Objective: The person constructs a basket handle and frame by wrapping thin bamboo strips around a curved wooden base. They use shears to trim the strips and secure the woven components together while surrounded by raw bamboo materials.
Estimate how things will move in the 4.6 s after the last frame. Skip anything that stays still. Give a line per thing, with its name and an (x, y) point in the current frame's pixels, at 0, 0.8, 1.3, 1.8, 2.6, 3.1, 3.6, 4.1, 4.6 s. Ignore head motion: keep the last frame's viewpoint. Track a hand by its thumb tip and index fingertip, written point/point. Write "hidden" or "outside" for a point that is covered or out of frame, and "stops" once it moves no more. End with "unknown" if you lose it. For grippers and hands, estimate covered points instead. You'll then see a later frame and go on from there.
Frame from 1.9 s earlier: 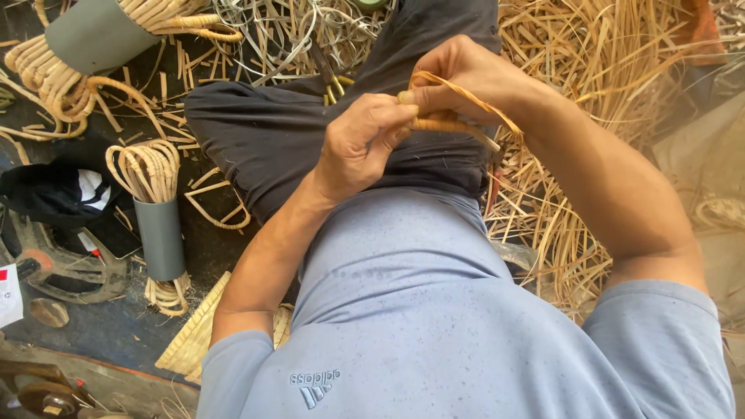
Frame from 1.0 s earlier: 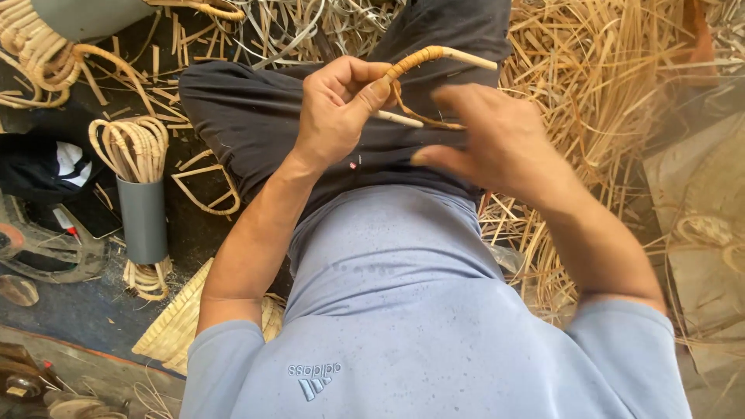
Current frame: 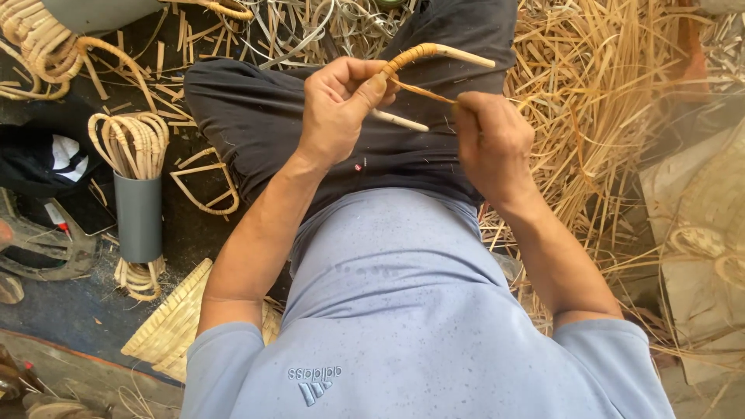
U-shaped wooden basket handle: (392, 66) (400, 68) (405, 81) (417, 119) (436, 111) (360, 65) (380, 54) (395, 57) (407, 59)
thin orange bamboo wrapping strip: (433, 95) (417, 122) (406, 98) (459, 145) (501, 85) (454, 121) (577, 140) (529, 147) (417, 90)
left hand: (381, 74)/(387, 66) (389, 78)/(395, 70) (396, 87)/(402, 76) (427, 120)/(433, 109) (421, 114)/(426, 104) (347, 83)/(353, 71) (363, 72)/(367, 61) (381, 73)/(387, 63) (394, 79)/(397, 67)
right hand: (459, 105)/(464, 98) (434, 151)/(430, 152) (412, 117)/(405, 106) (423, 109)/(430, 101) (447, 99)/(449, 92) (531, 180)/(536, 163) (643, 365)/(653, 348) (714, 253)/(736, 244) (424, 102)/(430, 92)

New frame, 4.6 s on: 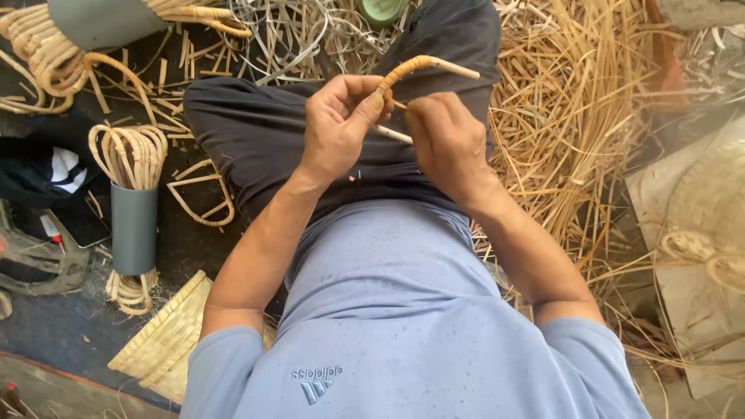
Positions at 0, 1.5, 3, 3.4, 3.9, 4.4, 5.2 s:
U-shaped wooden basket handle: (391, 78) (407, 100) (430, 130) (435, 143) (404, 108) (381, 86) (393, 92)
thin orange bamboo wrapping strip: (400, 106) (408, 122) (452, 148) (462, 110) (468, 73) (432, 163) (402, 117)
left hand: (379, 96)/(382, 85) (394, 108)/(400, 94) (426, 148)/(420, 132) (423, 144)/(417, 134) (394, 113)/(394, 105) (368, 96)/(372, 89) (381, 104)/(385, 94)
right hand: (408, 117)/(413, 107) (413, 129)/(406, 138) (429, 116)/(440, 115) (418, 114)/(428, 128) (489, 125)/(472, 107) (486, 189)/(482, 185) (414, 121)/(410, 114)

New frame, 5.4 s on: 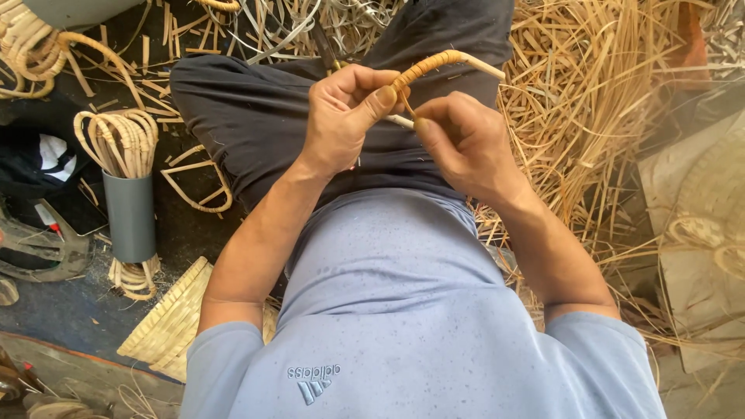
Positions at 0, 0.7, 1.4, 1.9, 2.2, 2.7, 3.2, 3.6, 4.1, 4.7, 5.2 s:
U-shaped wooden basket handle: (405, 78) (427, 84) (427, 117) (447, 125) (451, 129) (452, 100) (414, 75) (406, 58) (417, 68) (434, 78) (438, 132)
thin orange bamboo wrapping strip: (411, 111) (431, 135) (401, 165) (398, 150) (424, 152) (420, 135) (451, 121) (450, 96) (424, 91) (434, 102) (481, 120)
left hand: (389, 90)/(396, 76) (411, 89)/(419, 82) (434, 115)/(438, 108) (429, 125)/(421, 108) (425, 125)/(442, 114) (423, 102)/(437, 88) (395, 84)/(401, 71) (391, 74)/(397, 63) (402, 83)/(407, 70) (419, 92)/(423, 77) (415, 172)/(428, 164)
right hand: (422, 122)/(423, 116) (445, 128)/(436, 111) (433, 109)/(445, 104) (437, 93)/(446, 100) (435, 98)/(444, 107) (411, 173)/(419, 148) (489, 148)/(478, 144) (472, 109)/(495, 86) (432, 93)/(427, 103) (439, 111)/(443, 114) (434, 189)/(439, 187)

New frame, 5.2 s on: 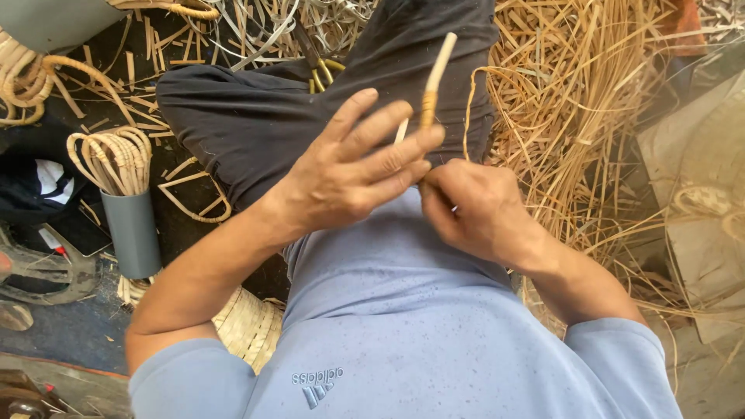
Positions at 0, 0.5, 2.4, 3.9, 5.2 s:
U-shaped wooden basket handle: (426, 130) (381, 168) (130, 128) (278, 123) (284, 119)
thin orange bamboo wrapping strip: (468, 116) (446, 120) hidden (359, 109) (300, 138)
left hand: (404, 172)/(416, 163) (377, 172)/(371, 158) (121, 138)/(122, 139) (274, 138)/(273, 124) (280, 130)/(282, 119)
right hand: (425, 188)/(429, 185) (394, 186)/(397, 179) unknown

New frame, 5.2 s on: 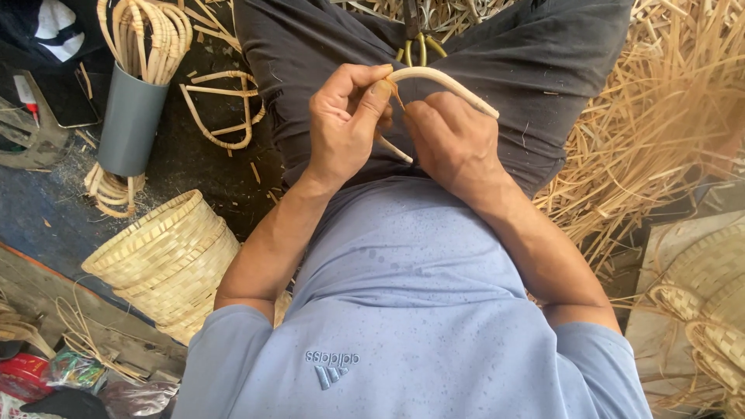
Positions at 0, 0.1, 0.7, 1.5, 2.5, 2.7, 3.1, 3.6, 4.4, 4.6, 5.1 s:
U-shaped wooden basket handle: (393, 76) (390, 74) (393, 52) (445, 84) (430, 78) (428, 83) (440, 104) (397, 88) (401, 99) (392, 91) (392, 96)
thin orange bamboo wrapping strip: (400, 102) (398, 100) (403, 81) (442, 64) (427, 103) (427, 97) (445, 84) (409, 129) (405, 129) (401, 123) (404, 66)
left hand: (385, 85)/(391, 74) (382, 84)/(388, 73) (380, 61)/(388, 50) (435, 91)/(435, 76) (410, 84)/(421, 70) (411, 89)/(423, 76) (430, 106)/(434, 99) (383, 95)/(389, 88) (389, 101)/(393, 93) (380, 96)/(384, 87) (388, 99)/(392, 94)
right hand: (408, 117)/(411, 109) (407, 117)/(412, 112) (413, 99)/(409, 106) (476, 75)/(465, 52) (437, 124)/(430, 123) (440, 111)/(436, 107) (479, 83)/(469, 65) (424, 154)/(413, 152) (414, 160)/(411, 142) (410, 141)/(402, 130) (434, 91)/(420, 78)

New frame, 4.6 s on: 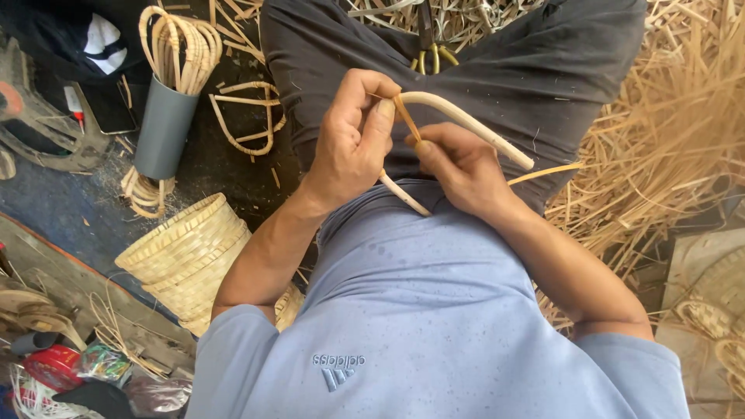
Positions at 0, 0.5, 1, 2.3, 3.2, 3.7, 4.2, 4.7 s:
U-shaped wooden basket handle: (404, 98) (403, 103) (401, 97) (398, 114) (398, 110) (393, 101) (390, 107) (398, 108)
thin orange bamboo wrapping strip: (413, 129) (415, 74) (411, 124) (404, 82) (405, 65) (395, 131) (565, 47) (394, 110)
left hand: (392, 103)/(396, 95) (399, 106)/(404, 101) (388, 102)/(394, 96) (389, 117)/(390, 110) (387, 113)/(391, 105) (377, 101)/(384, 97) (384, 110)/(386, 104) (384, 108)/(391, 100)
right hand: (422, 147)/(414, 136) (445, 97)/(430, 85) (423, 139)/(418, 139) (405, 70)/(410, 58) (411, 45)/(412, 37) (407, 157)/(399, 142) (423, 117)/(424, 96) (405, 110)/(400, 113)

